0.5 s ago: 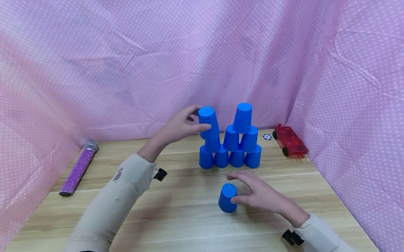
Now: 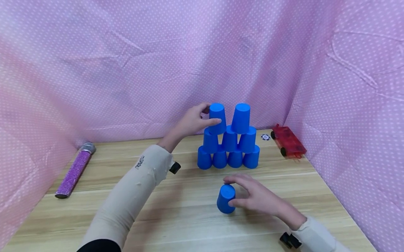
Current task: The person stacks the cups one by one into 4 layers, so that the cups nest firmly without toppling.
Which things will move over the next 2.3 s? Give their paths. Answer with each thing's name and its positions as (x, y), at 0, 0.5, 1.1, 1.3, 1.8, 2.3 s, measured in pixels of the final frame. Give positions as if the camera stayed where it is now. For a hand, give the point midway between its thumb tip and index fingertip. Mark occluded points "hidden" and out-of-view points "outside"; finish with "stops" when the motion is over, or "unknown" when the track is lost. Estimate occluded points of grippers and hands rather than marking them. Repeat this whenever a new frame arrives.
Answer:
blue plastic cup: (226, 199) (226, 199) (226, 199) (226, 198) (231, 193) (249, 136)
left hand: (216, 114) (218, 114) (219, 113) (214, 112) (193, 140) (200, 154)
right hand: (224, 192) (224, 195) (224, 195) (224, 195) (231, 187) (252, 132)

